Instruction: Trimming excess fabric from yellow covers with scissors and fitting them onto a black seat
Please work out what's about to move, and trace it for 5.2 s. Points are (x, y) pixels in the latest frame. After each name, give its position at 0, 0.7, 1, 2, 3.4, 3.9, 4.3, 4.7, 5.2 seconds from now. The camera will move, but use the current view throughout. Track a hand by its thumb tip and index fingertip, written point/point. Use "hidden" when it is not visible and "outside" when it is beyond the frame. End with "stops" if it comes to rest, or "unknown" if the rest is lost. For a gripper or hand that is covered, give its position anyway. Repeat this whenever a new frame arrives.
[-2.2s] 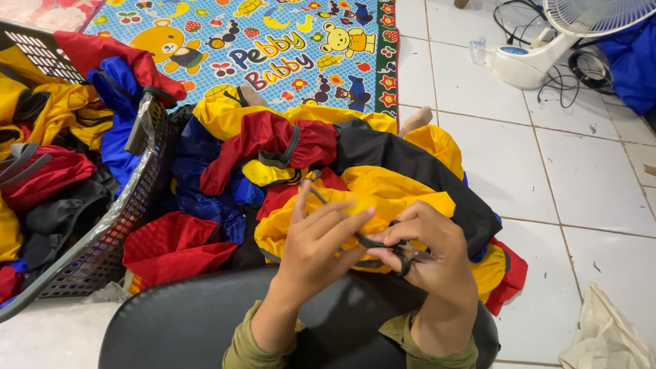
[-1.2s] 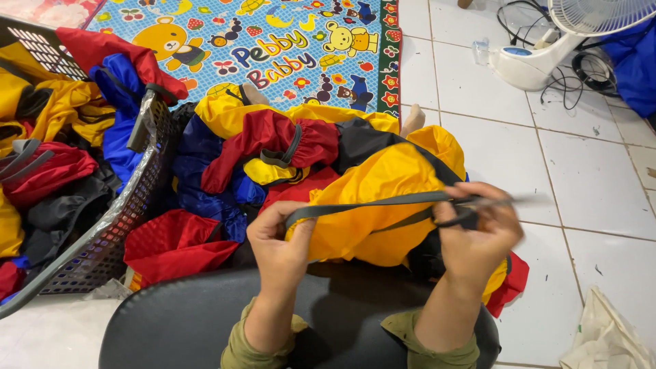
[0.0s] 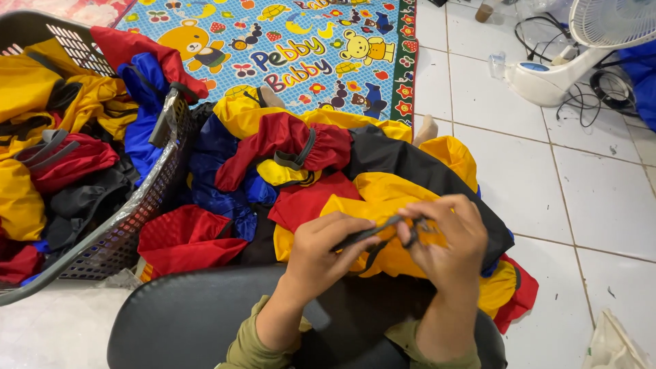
black-handled scissors: (395, 228) (486, 223) (441, 208) (461, 211) hidden hidden hidden hidden hidden
yellow seat cover with gray trim: (369, 231) (394, 209) (358, 247) (366, 248) (301, 302) (277, 310) (256, 335) (286, 344) outside
left hand: (374, 239)/(374, 224) (317, 231)/(320, 229) (294, 197)/(300, 202) (302, 196)/(306, 202) (233, 358)/(235, 347) (225, 356)/(222, 357) outside outside (132, 360)/outside
right hand: (395, 220)/(404, 208) (434, 208)/(488, 185) (413, 225)/(422, 195) (443, 219)/(444, 195) unknown

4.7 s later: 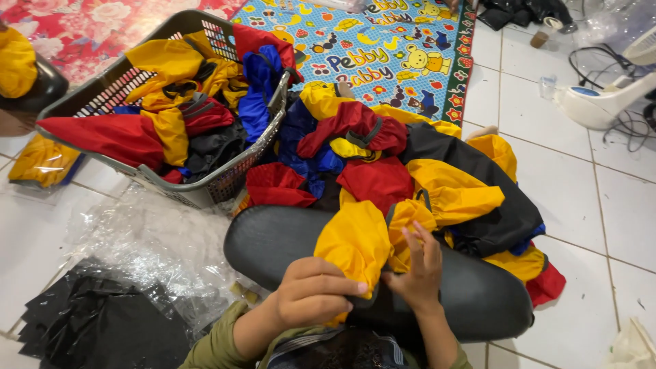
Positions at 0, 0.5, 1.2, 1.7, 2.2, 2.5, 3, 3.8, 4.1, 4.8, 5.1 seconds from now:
yellow seat cover with gray trim: (361, 244) (392, 275) (313, 288) (387, 227) (329, 226) (325, 243) (384, 241) (368, 246) (368, 252) (374, 239) (375, 256)
black motorcycle seat: (377, 277) (377, 277) (377, 277) (377, 277) (377, 277) (377, 277) (377, 277) (377, 277) (377, 277) (369, 292) (369, 305)
left hand: (349, 296)/(347, 300) (258, 237)/(253, 245) (192, 314)/(173, 311) (235, 231)/(244, 203) (226, 222)/(245, 213) (204, 218)/(217, 208) (255, 211)/(264, 208) (217, 225)/(223, 221) (218, 223)/(220, 223) (231, 218)/(229, 219) (231, 236)/(231, 231)
right hand: (382, 262)/(407, 231) (483, 322)/(474, 299) (387, 325)/(383, 301) (431, 302)/(441, 281) (424, 295)/(417, 274) (424, 348)/(410, 299) (538, 303)/(527, 291) (521, 301)/(506, 291) (523, 301)/(524, 301) (531, 300)/(539, 316) (526, 324)/(524, 329)

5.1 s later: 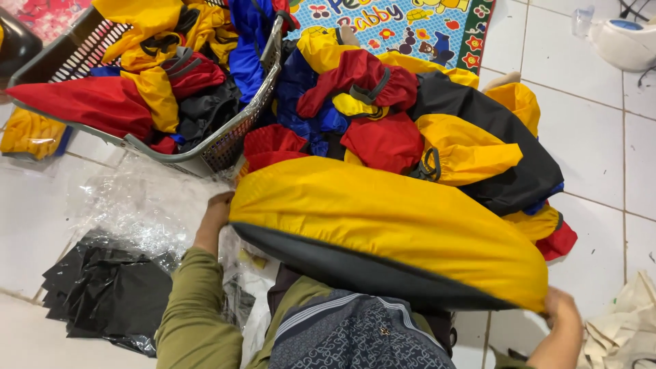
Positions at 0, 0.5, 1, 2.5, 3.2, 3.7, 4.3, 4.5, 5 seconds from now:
yellow seat cover with gray trim: (387, 223) (382, 238) (407, 241) (378, 243) (397, 254) stops
small yellow sponge: (254, 261) hidden hidden hidden (365, 250) (502, 249) (458, 247) (402, 257) (373, 262)
left hand: (237, 201)/(237, 196) (227, 222)/(226, 220) (356, 266)/(345, 233) (232, 253)/(230, 257) (357, 252)/(352, 246) (377, 279)/(366, 238) (376, 286)/(362, 245) (375, 287)/(355, 242) (376, 288)/(357, 247)
right hand: (536, 288)/(533, 292) (488, 300)/(484, 302) (454, 344)/(463, 326) (539, 322)/(568, 326) (362, 261)/(364, 238) (485, 250)/(510, 243) (452, 264)/(466, 252) (411, 269)/(408, 261) (377, 268)/(377, 260)

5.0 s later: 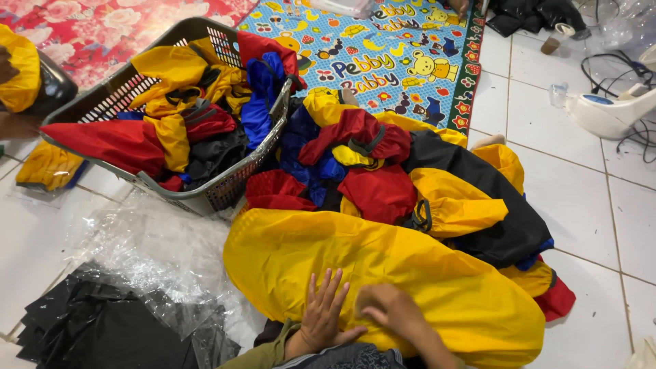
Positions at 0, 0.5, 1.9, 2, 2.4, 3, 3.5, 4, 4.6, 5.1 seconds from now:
small yellow sponge: (365, 302) (364, 258) (289, 268) (304, 249) (303, 229) (233, 263) (300, 268) (417, 260) (546, 322) (532, 323)
left hand: (367, 327)/(348, 282) (366, 326)/(350, 283) (318, 298)/(282, 260) (316, 300)/(281, 263) (315, 295)/(268, 270) (312, 299)/(276, 274) (309, 272)/(293, 239) (302, 269)/(287, 239) (314, 276)/(311, 247) (363, 322)/(363, 285)
right hand: (367, 305)/(367, 297) (368, 265)/(367, 256) (301, 268)/(300, 261) (307, 254)/(307, 251) (303, 238)/(309, 229) (242, 260)/(246, 252) (305, 275)/(309, 261) (405, 266)/(420, 265) (527, 314)/(546, 323) (520, 321)/(531, 324)

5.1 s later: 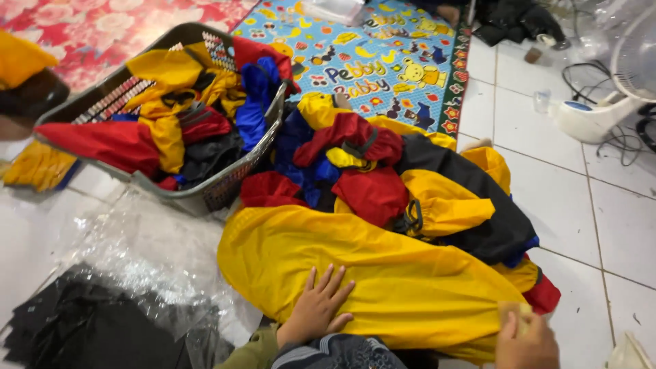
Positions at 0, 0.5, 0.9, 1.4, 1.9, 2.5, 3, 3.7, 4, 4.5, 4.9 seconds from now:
small yellow sponge: (515, 315) (461, 263) (386, 257) (323, 266) (282, 272) (273, 250) (226, 260) (391, 227) (336, 290) (346, 315) (514, 314)
left hand: (353, 313)/(353, 278) (350, 329)/(352, 296) (346, 325)/(348, 295) (344, 327)/(344, 301) (345, 329)/(342, 313) (344, 329)/(345, 310) (331, 321)/(333, 316) (342, 336)/(346, 307) (336, 327)/(341, 305) (340, 329)/(344, 302) (343, 331)/(345, 300)
right hand: (503, 313)/(514, 316) (454, 266)/(461, 265) (389, 261)/(388, 257) (331, 269)/(334, 267) (286, 270)/(297, 269) (275, 247)/(283, 251) (232, 259)/(237, 255) (384, 233)/(389, 232) (347, 296)/(349, 292) (364, 318)/(365, 308) (499, 316)/(509, 323)

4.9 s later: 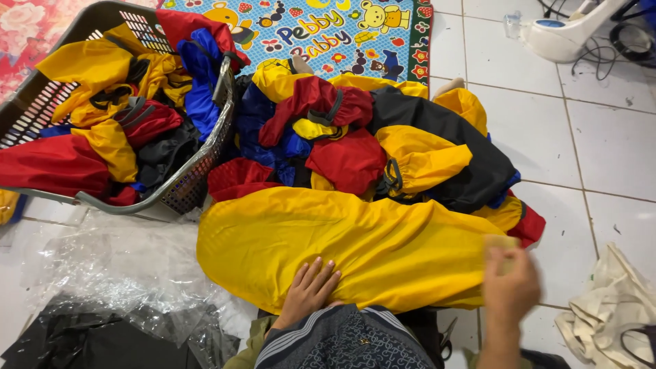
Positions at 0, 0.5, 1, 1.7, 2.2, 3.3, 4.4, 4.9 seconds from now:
yellow seat cover with gray trim: (359, 249) (359, 249) (359, 249) (359, 249) (359, 249) (359, 249) (348, 247) (344, 246)
small yellow sponge: (500, 247) (499, 263) (492, 253) (459, 244) (479, 240) (514, 228) (490, 244) (450, 227)
left hand: (343, 299)/(340, 270) (349, 296)/(346, 261) (339, 274)/(338, 249) (360, 311)/(368, 304) (350, 301)/(347, 281) (290, 268)/(275, 240) (196, 247)/(217, 238) (202, 240)/(220, 235)
right hand: (487, 252)/(497, 256) (494, 265)/(499, 271) (488, 258)/(491, 261) (454, 256)/(462, 258) (468, 248)/(479, 252) (500, 229)/(507, 232) (489, 252)/(496, 258) (453, 234)/(457, 237)

